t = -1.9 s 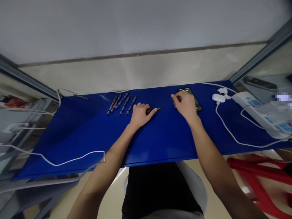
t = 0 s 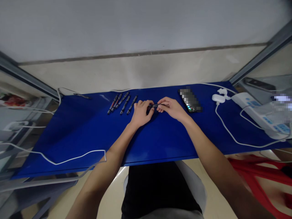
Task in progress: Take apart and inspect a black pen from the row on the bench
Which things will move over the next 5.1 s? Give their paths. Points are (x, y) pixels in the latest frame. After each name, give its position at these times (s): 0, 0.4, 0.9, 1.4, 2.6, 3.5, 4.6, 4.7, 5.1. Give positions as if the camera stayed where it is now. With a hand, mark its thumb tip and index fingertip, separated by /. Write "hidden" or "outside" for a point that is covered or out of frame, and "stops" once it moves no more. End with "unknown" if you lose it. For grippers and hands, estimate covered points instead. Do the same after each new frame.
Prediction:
black pen: (150, 107) (152, 107) (153, 108) (153, 107) (155, 105) (147, 101) (157, 107) stops
left hand: (154, 109)/(154, 106) (153, 105)/(151, 109) (157, 109)/(155, 108) (154, 105)/(152, 109) (155, 107)/(154, 107) (147, 100)/(145, 101) (157, 109)/(156, 115) (158, 109)/(156, 116) (160, 111)/(155, 118)
right hand: (158, 106)/(158, 105) (155, 106)/(157, 108) (157, 104)/(160, 112) (155, 105)/(157, 110) (156, 101)/(160, 111) (153, 107)/(154, 111) (162, 96)/(164, 96) (162, 96)/(164, 96) (164, 93)/(159, 103)

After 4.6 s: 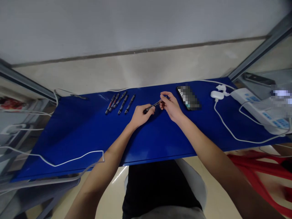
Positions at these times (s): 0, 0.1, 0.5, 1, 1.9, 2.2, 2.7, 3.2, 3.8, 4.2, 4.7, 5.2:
left hand: (155, 107)/(154, 113) (156, 108)/(154, 115) (158, 110)/(153, 117) (158, 111)/(153, 117) stops
right hand: (159, 95)/(162, 94) (160, 94)/(162, 94) (161, 91)/(157, 101) (159, 93)/(155, 104) (156, 95)/(154, 106) (158, 93)/(154, 105) (162, 90)/(157, 102) (163, 90)/(157, 102) (160, 92)/(154, 105) (157, 93)/(153, 106) stops

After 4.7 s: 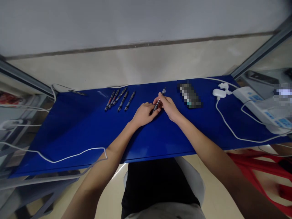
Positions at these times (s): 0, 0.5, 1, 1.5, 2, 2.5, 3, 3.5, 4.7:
left hand: (161, 109)/(154, 115) (161, 109)/(154, 114) (161, 110)/(154, 114) (160, 110)/(155, 114) (160, 110)/(154, 115) (160, 110)/(155, 114) (160, 111)/(156, 113) (160, 111)/(156, 111) (160, 111)/(158, 109)
right hand: (159, 90)/(154, 104) (159, 91)/(155, 103) (158, 91)/(154, 104) (158, 91)/(154, 103) (157, 93)/(154, 104) (154, 94)/(153, 104) (153, 97)/(153, 105) (152, 99)/(152, 105) (151, 100)/(152, 104)

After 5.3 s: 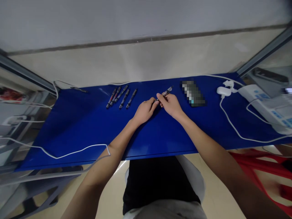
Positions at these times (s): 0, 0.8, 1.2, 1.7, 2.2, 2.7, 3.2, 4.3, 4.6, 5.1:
black pen: (162, 96) (161, 96) (144, 93) (142, 90) (142, 89) (147, 93) (171, 95) stops
left hand: (158, 102)/(157, 106) (156, 99)/(158, 103) (142, 87)/(143, 94) (144, 93)/(145, 96) (145, 94)/(145, 94) (141, 87)/(144, 92) (167, 104)/(165, 108) (152, 97)/(155, 103) stops
right hand: (157, 93)/(159, 102) (170, 84)/(166, 92) (152, 100)/(152, 103) (156, 97)/(156, 105) (156, 97)/(157, 104) (158, 96)/(158, 98) (185, 79)/(175, 94) (187, 83)/(186, 92) (189, 83)/(187, 91) (189, 81)/(186, 91)

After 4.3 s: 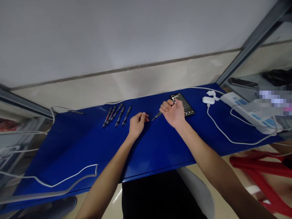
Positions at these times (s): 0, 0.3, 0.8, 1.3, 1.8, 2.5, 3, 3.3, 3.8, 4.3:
black pen: (163, 110) (165, 109) (164, 109) (155, 116) (148, 123) (136, 113) (137, 113) hidden hidden hidden
bunch of dark pens: (116, 115) (116, 115) (116, 115) (116, 115) (114, 116) (117, 112) (120, 111) (119, 110) (126, 110) (132, 111)
left hand: (145, 112)/(149, 117) (145, 112)/(149, 117) (146, 113)/(149, 118) (144, 112)/(147, 116) (123, 108)/(121, 108) (116, 110)/(110, 110) (116, 110)/(113, 110) (115, 109)/(107, 105) (131, 114)/(125, 108) (137, 113)/(126, 108)
right hand: (174, 98)/(174, 105) (176, 97)/(175, 105) (175, 97)/(174, 105) (151, 117)/(154, 121) (136, 136)/(140, 134) (128, 132)/(130, 126) (123, 133)/(128, 128) (124, 133)/(124, 124) (129, 114)/(131, 108) (139, 126)/(139, 117)

